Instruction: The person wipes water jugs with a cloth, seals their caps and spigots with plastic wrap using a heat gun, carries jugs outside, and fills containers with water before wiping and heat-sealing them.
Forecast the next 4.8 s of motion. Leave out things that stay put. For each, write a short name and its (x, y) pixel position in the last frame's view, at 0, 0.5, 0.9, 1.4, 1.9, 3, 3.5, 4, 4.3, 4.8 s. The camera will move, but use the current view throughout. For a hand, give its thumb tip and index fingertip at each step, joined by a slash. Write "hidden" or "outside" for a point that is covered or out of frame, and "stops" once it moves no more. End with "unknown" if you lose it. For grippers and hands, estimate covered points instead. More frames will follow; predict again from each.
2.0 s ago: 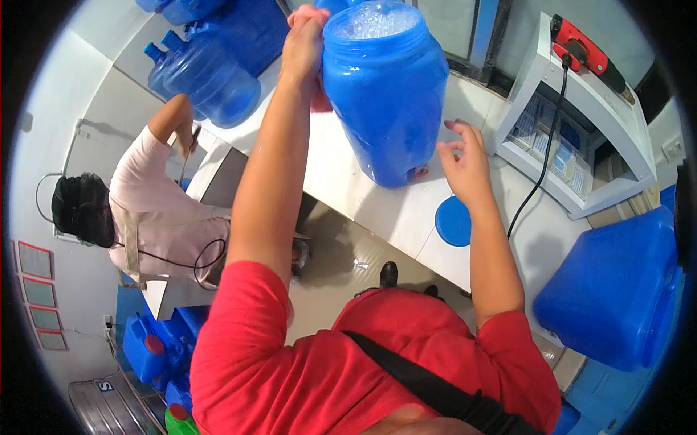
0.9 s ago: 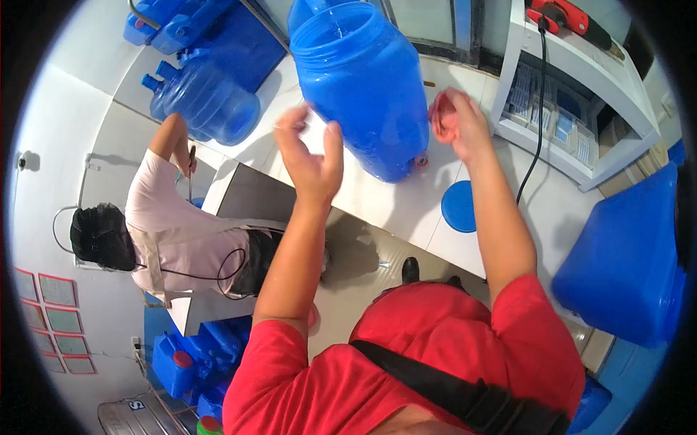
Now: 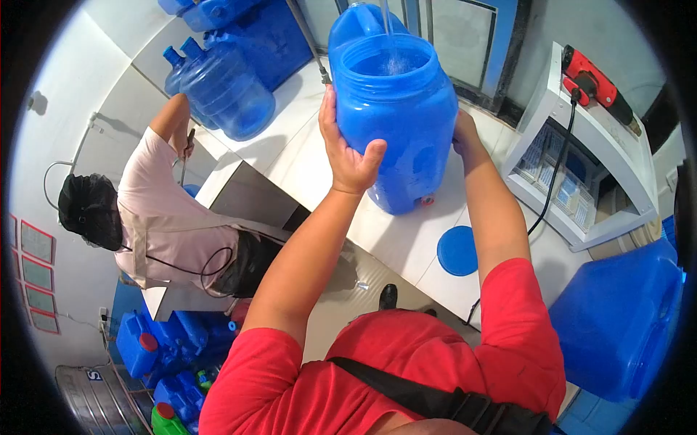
pink cloth: hidden hidden hidden (460, 93) (433, 106) (427, 129) (453, 84) (447, 151) (441, 187) (531, 271)
left hand: (384, 147)/(330, 92) (381, 146)/(329, 92) (384, 147)/(326, 93) (382, 147)/(326, 93) (368, 142)/(328, 91) (309, 94)/(345, 74) (307, 98)/(332, 77) (309, 99)/(333, 80) (316, 119)/(341, 99) (457, 273)/(487, 232)
right hand: (440, 112)/(441, 115) (431, 99)/(435, 105) (432, 99)/(433, 100) (461, 76)/(461, 83) (431, 117)/(440, 86) (420, 146)/(415, 118) (459, 71)/(437, 60) (430, 56)/(420, 51) (450, 176)/(445, 166) (547, 268)/(544, 248)

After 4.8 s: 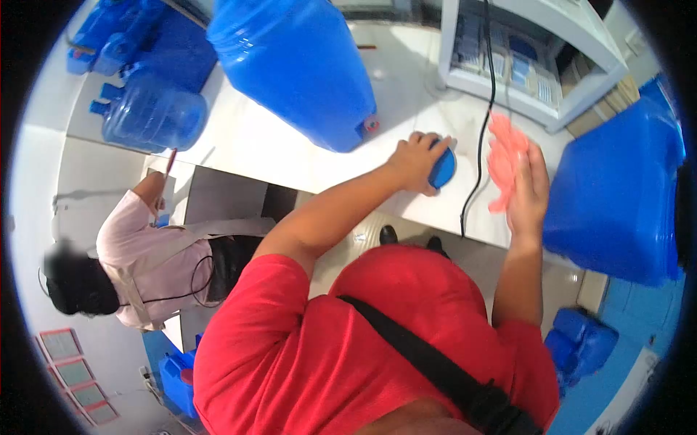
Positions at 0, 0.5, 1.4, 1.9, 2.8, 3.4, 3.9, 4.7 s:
round blue jug cap: (439, 165) outside (249, 9) outside stops
pink cloth: (505, 159) (504, 208) (520, 232) (562, 288) (569, 363) (559, 376) (570, 386) (552, 353)
left hand: (432, 190)/(449, 137) outside (279, 10)/outside (524, 187)/(558, 96) (584, 351)/(587, 341) (572, 343)/(577, 334) (550, 394)/(568, 389) (567, 356)/(552, 359)
right hand: (523, 150)/(511, 130) (515, 196)/(504, 182) (534, 224)/(520, 208) (568, 299)/(563, 292) (575, 369)/(578, 365) (556, 398)/(559, 400) (563, 383)/(563, 380) (547, 361)/(553, 358)

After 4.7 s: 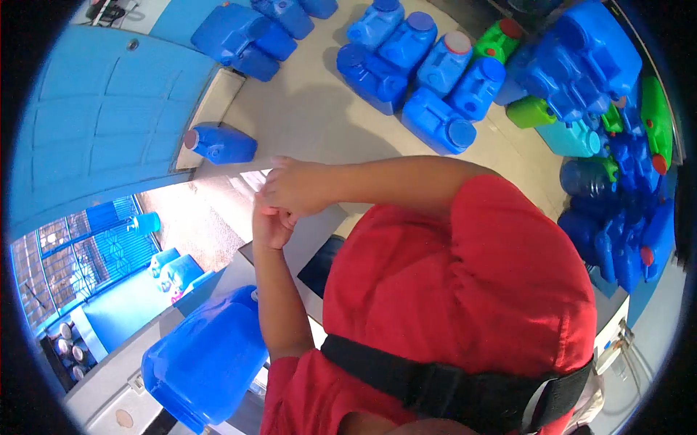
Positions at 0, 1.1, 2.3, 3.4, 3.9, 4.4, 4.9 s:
pink cloth: (279, 213) (267, 204) (211, 169) (193, 201) (295, 258) outside outside
left hand: (253, 187)/(279, 179) (259, 200)/(273, 180) (229, 173)/(230, 179) (198, 200)/(197, 211) (320, 359)/(295, 360) outside outside
right hand: (288, 208)/(278, 207) (265, 186)/(232, 193) (219, 159)/(191, 156) (189, 195)/(183, 193) (299, 254)/(294, 259) outside outside

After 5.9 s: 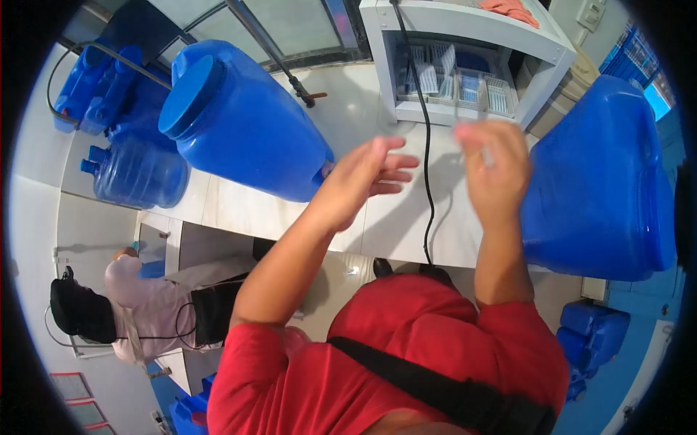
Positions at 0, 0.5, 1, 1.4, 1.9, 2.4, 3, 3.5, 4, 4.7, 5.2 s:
printed plastic cap seal band: (470, 122) (424, 169) (224, 161) (181, 85) (184, 110) (182, 109) (182, 111) (195, 110) (204, 103) stops
red and black heat gun: outside outside outside outside outside outside outside outside (444, 54) (441, 125) (419, 118)
left hand: (389, 148)/(398, 145) (429, 172)/(428, 162) (198, 238)/(189, 163) (153, 122)/(155, 102) (160, 140)/(160, 108) (178, 80)/(179, 22) (200, 81)/(205, 46) (180, 65)/(192, 37) (156, 115)/(152, 93) (200, 120)/(220, 41) (190, 125)/(215, 38)
right hand: (461, 135)/(463, 130) (437, 162)/(438, 159) (252, 146)/(279, 104) (174, 55)/(209, 53) (185, 112)/(191, 86) outside outside (415, 44)/(417, 19) (442, 139)/(425, 89) (416, 203)/(405, 142) (395, 198)/(383, 144)

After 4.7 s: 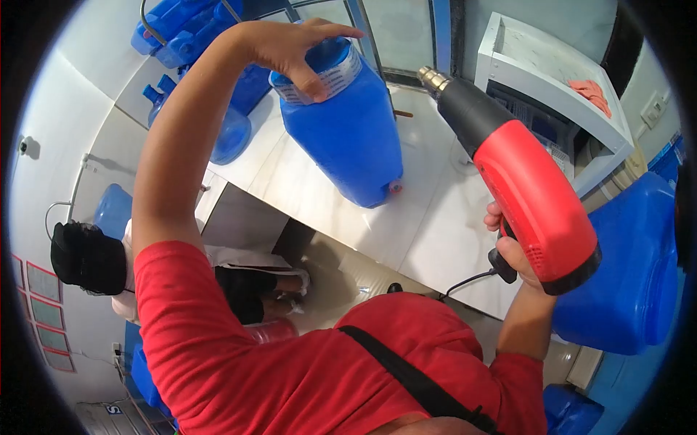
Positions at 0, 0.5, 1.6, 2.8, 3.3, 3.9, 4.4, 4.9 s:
red and black heat gun: (523, 185) (509, 173) (492, 182) (498, 190) (478, 189) (566, 142) (525, 31) (536, 56)
left hand: (318, 98)/(358, 33) (305, 99)/(354, 28) (347, 51)/(324, 16) (349, 54)/(339, 26) (343, 21)/(318, 31) (335, 62)/(343, 38) (354, 56)/(311, 38) (364, 3)/(379, 4)
right hand: (495, 244)/(500, 192) (490, 235)/(484, 188) (477, 248)/(472, 198) (479, 250)/(475, 202) (463, 245)/(461, 202) (563, 189)/(537, 142) (533, 52)/(549, 53) (592, 102)/(598, 102)

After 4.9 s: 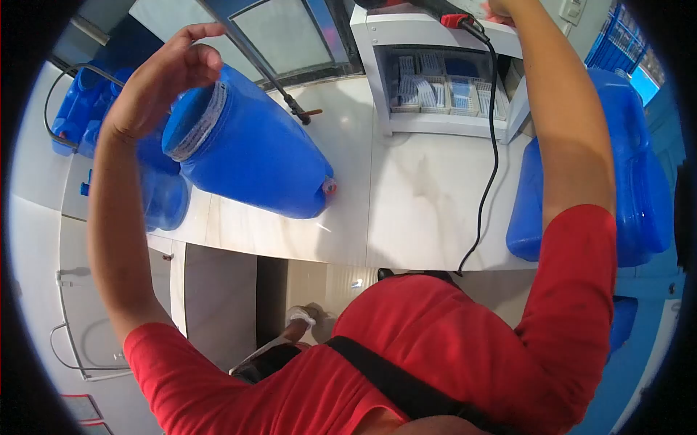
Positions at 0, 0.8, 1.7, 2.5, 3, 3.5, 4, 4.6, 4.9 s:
blue water jug with spigot: (253, 147) (253, 147) (253, 147) (250, 149) (250, 160) (329, 318) (419, 335) (526, 303) (599, 293)
round blue jug cap: (188, 117) (188, 117) (188, 117) (191, 116) (183, 132) (348, 400) (449, 339) (542, 295) (607, 288)
printed plastic cap seal band: (204, 126) (204, 126) (204, 126) (214, 133) (186, 136) (277, 348) hidden hidden hidden
left hand: (189, 51)/(220, 33) (201, 124)/(188, 78) (211, 153)/(207, 83) (180, 94)/(193, 73) (195, 88)/(193, 94) (275, 313)/(259, 326) (416, 353)/(411, 337) (522, 310)/(518, 303) (586, 300)/(587, 295)
right hand: (496, 22)/(504, 19) (425, 95)/(437, 91) (414, 83)/(415, 74) (335, 173)/(335, 162) (321, 200)/(321, 184) (435, 314)/(422, 291) (516, 348)/(518, 341) outside (491, 430)/(491, 431)

